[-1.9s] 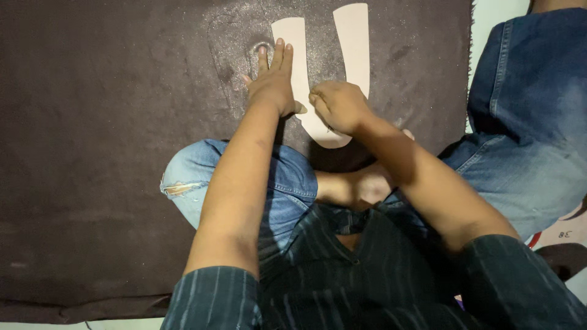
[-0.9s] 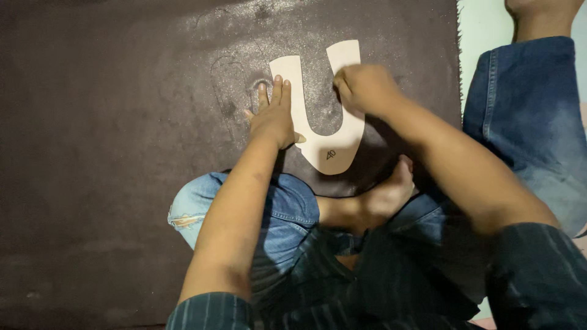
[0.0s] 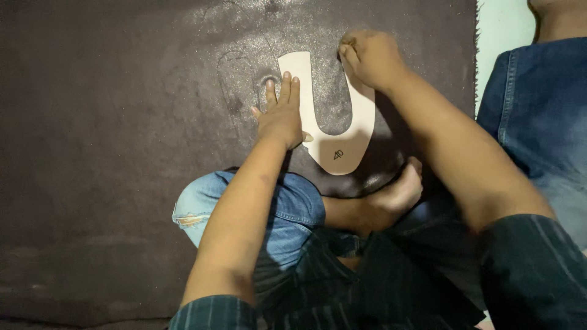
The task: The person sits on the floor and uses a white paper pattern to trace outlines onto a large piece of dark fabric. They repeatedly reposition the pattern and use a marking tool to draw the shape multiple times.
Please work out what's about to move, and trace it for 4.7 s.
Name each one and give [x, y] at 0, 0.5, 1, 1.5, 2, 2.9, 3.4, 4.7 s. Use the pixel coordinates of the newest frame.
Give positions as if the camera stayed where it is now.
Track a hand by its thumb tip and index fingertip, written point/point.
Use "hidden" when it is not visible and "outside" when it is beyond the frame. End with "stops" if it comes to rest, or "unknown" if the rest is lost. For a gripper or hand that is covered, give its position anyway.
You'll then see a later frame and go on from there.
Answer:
small thin marking tool: [347, 41] [346, 31] [363, 27] [366, 25] [377, 26] [377, 28] [378, 35] [380, 123]
right hand: [343, 47]/[344, 45] [343, 36]/[344, 36] [361, 34]/[360, 31] [365, 32]/[366, 29] [372, 31]/[372, 29] [380, 35]/[377, 33] [376, 43]/[378, 43] [379, 126]/[377, 123]

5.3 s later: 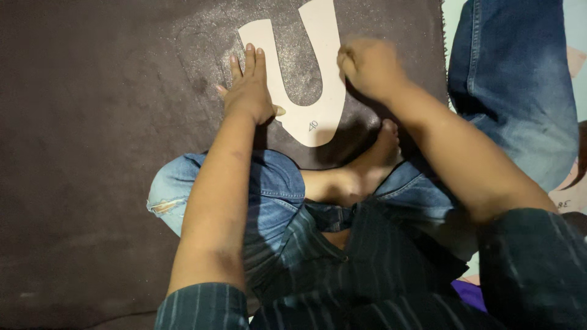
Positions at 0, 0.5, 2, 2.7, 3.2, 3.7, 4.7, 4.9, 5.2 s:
small thin marking tool: [344, 51] [351, 94] hidden hidden hidden hidden [282, 124] [281, 119] [279, 115]
left hand: [282, 115]/[258, 47] [281, 115]/[258, 49] [282, 117]/[260, 54] [281, 117]/[260, 53] [282, 116]/[260, 52] [281, 118]/[260, 53] [273, 108]/[262, 54] [267, 100]/[261, 54] [263, 96]/[262, 56]
right hand: [342, 60]/[343, 59] [350, 105]/[347, 100] [332, 139]/[331, 139] [301, 148]/[293, 142] [295, 143]/[290, 137] [341, 119]/[340, 118] [285, 128]/[283, 122] [282, 122]/[280, 118] [278, 115]/[278, 113]

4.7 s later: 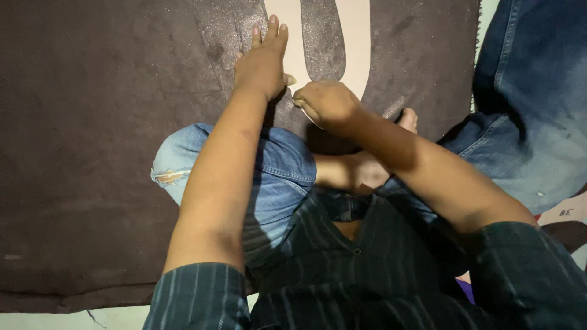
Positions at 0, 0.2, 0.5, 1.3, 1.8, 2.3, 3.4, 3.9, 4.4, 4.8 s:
white U-shaped paper pattern: [353, 81] [353, 81] [353, 81] [353, 81] [354, 103] [358, 63] outside [328, 2] [327, 10] [326, 12]
small thin marking tool: [298, 102] [299, 96] [296, 92] hidden hidden hidden [410, 22] stops
left hand: [290, 85]/[284, 25] [284, 76]/[283, 25] [280, 71]/[284, 27] [277, 65]/[283, 27] [281, 63]/[272, 60] [245, 51]/[247, 44] [298, 72]/[302, 46] [297, 70]/[303, 47] [297, 70]/[304, 48] [307, 72]/[304, 50]
right hand: [301, 106]/[300, 100] [299, 99]/[297, 96] [296, 92]/[296, 90] [301, 72]/[302, 70] [376, 66]/[365, 63] [416, 6]/[391, 30] [393, 37]/[398, 20] [394, 38]/[402, 20] stops

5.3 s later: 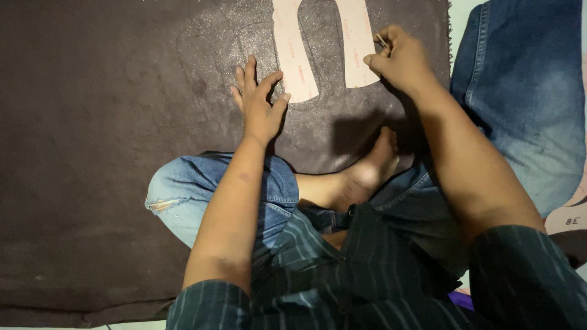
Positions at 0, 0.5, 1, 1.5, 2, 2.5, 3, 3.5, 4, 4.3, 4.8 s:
white U-shaped paper pattern: [292, 48] [293, 46] [293, 46] [287, 35] stops
small thin marking tool: [382, 41] [383, 42] [382, 42] [382, 43] [332, 64] [281, 86] [284, 84] [283, 58] [283, 88] [278, 14] [276, 14]
left hand: [288, 99]/[282, 77] [289, 99]/[283, 77] [289, 98]/[283, 78] [292, 95]/[299, 80] [327, 87]/[314, 65] [355, 98]/[353, 73] [350, 99]/[347, 78] [340, 99]/[333, 81] [339, 105]/[332, 88] [319, 78]/[306, 63] [317, 69]/[316, 64]
right hand: [370, 58]/[379, 40] [371, 59]/[376, 34] [371, 59]/[375, 34] [370, 60]/[376, 34] [327, 53]/[324, 51] [279, 91]/[282, 89] [286, 89]/[287, 89] [288, 60]/[290, 64] [287, 93]/[287, 92] [282, 23]/[281, 24] [279, 12]/[283, 17]

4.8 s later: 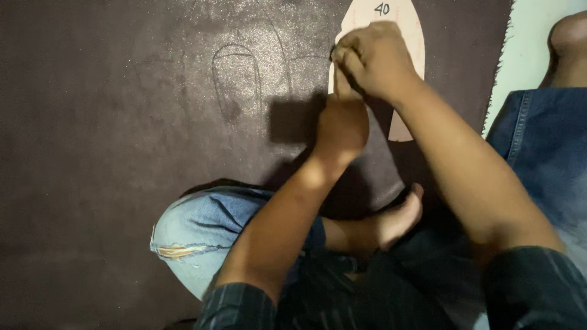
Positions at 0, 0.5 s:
left hand: [358, 112]/[357, 106] [356, 108]/[350, 91]
right hand: [343, 51]/[343, 56] [349, 41]/[347, 43]

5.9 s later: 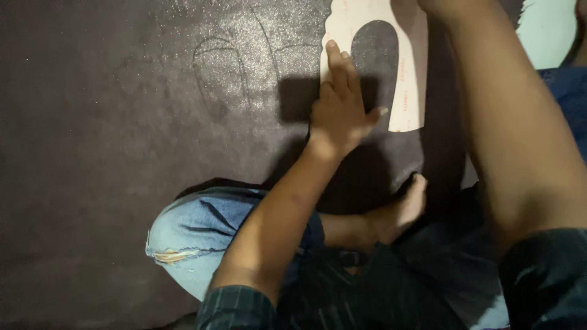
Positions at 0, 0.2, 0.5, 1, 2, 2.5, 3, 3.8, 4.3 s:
small thin marking tool: hidden hidden hidden [441, 120] hidden hidden hidden [445, 125] [426, 128]
left hand: [386, 109]/[341, 54] [373, 104]/[342, 57] [331, 88]/[343, 45] [318, 103]/[336, 48] [328, 123]/[339, 47] [320, 119]/[337, 51] [313, 110]/[338, 47] [325, 127]/[334, 48] [324, 132]/[336, 49]

